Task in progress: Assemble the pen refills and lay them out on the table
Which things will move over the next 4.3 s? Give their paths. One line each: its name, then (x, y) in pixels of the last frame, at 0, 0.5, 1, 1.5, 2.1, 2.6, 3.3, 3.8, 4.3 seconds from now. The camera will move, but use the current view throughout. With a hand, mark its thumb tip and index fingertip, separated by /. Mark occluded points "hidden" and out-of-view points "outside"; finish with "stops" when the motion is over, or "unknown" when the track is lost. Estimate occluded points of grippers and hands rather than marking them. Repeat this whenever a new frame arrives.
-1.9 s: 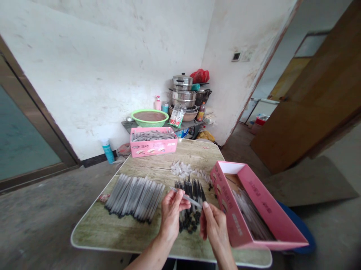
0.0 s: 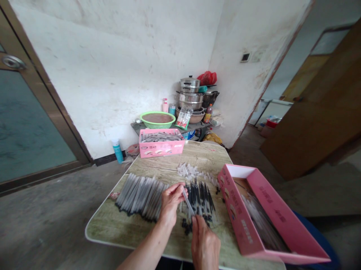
translucent pen barrel: hidden hidden hidden hidden hidden hidden (262, 188) (223, 184) (204, 199)
black ink refill: hidden hidden hidden hidden hidden hidden (194, 202) (202, 220) (202, 223)
left hand: (183, 186)/(185, 184) (185, 187)/(186, 186) (162, 181)/(163, 184) (176, 177)/(178, 175) (187, 182)/(188, 180) (182, 194)/(184, 190) (198, 198)/(199, 195) (207, 220)/(209, 218) (203, 204)/(204, 200)
right hand: (194, 219)/(191, 223) (194, 217)/(187, 227) (199, 220)/(197, 230) (205, 219)/(204, 231) (230, 221)/(228, 220) (260, 224)/(257, 220) (262, 205)/(263, 207) (219, 192)/(221, 200) (205, 209)/(206, 217)

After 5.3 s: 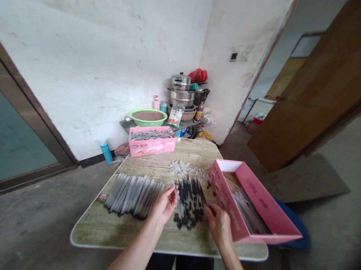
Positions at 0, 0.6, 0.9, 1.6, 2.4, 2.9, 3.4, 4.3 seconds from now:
translucent pen barrel: (177, 194) (180, 194) (180, 194) (182, 196) stops
right hand: (205, 206)/(204, 211) (202, 203)/(201, 207) (195, 205)/(198, 208) (191, 205)/(193, 209) (195, 203)/(193, 203) (196, 202)/(194, 206) (199, 200)/(193, 211) (197, 201)/(195, 216)

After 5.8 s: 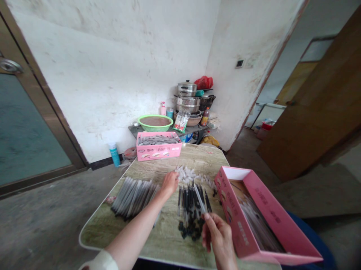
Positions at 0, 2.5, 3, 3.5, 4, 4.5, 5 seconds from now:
translucent pen barrel: hidden hidden hidden hidden (251, 199) (185, 207) (181, 202)
right hand: (206, 214)/(204, 225) (194, 223)/(192, 235) (247, 211)/(246, 210) (259, 227)/(254, 227) (247, 206)/(248, 206) (213, 215)/(210, 219) (212, 222)/(210, 224)

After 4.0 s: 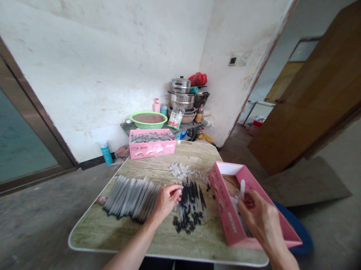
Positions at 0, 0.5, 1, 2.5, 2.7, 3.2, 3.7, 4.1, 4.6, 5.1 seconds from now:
translucent pen barrel: (242, 192) (179, 203) (175, 198) (178, 196) (179, 199) (177, 200) (178, 202) (178, 201) (181, 200) (182, 199)
left hand: (181, 190)/(184, 188) (180, 195)/(182, 198) (172, 189)/(175, 191) (174, 188)/(176, 192) (174, 188)/(176, 191) (172, 192)/(175, 194) (172, 193)/(176, 195) (173, 193)/(176, 195) (176, 193)/(177, 194) (178, 194)/(179, 194)
right hand: (238, 199)/(239, 199) (206, 209)/(203, 212) (205, 216)/(204, 218) (194, 205)/(193, 212) (189, 210)/(193, 221) (204, 223)/(200, 223) (199, 225)/(197, 229) (193, 216)/(195, 216) (197, 211)/(197, 210) (195, 210)/(196, 208)

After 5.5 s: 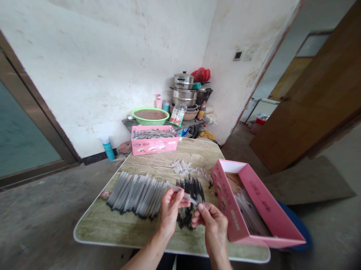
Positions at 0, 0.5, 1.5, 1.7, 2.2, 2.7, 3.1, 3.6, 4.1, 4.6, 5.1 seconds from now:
translucent pen barrel: (186, 196) (186, 196) (186, 197) (186, 197) (187, 198) (187, 198) (175, 190) (169, 187) (172, 186) (177, 189) (177, 190)
left hand: (182, 192)/(183, 191) (184, 194)/(183, 193) (183, 193)/(183, 194) (183, 192)/(183, 193) (185, 194)/(186, 195) (186, 193)/(185, 194) (173, 185)/(173, 188) (169, 181)/(169, 185) (171, 182)/(171, 185) (175, 185)/(176, 187) (175, 186)/(176, 187)
right hand: (201, 204)/(198, 211) (202, 204)/(200, 217) (201, 205)/(198, 215) (201, 205)/(198, 212) (202, 204)/(196, 218) (201, 202)/(194, 217) (190, 179)/(189, 180) (185, 174)/(185, 175) (195, 201)/(199, 203) (193, 206)/(197, 207) (192, 205)/(194, 203)

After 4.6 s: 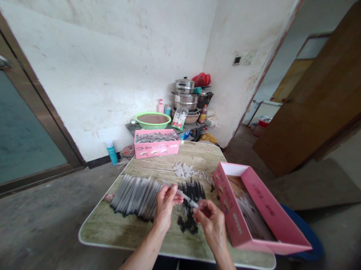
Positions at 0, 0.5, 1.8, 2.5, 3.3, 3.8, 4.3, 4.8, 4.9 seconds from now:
translucent pen barrel: (178, 191) (179, 192) (184, 198) (182, 197) (183, 199) (186, 201) (198, 204) stops
left hand: (177, 187)/(178, 189) (177, 188)/(177, 190) (180, 187)/(180, 189) (179, 187)/(179, 192) (183, 190)/(186, 190) (186, 194)/(186, 198) (184, 204)/(185, 199) (185, 199)/(187, 199) (185, 197)/(187, 197)
right hand: (195, 209)/(199, 210) (193, 208)/(196, 206) (195, 208)/(196, 213) (197, 215)/(190, 209) (199, 207)/(197, 210) (190, 210)/(188, 217) (201, 215)/(201, 224) stops

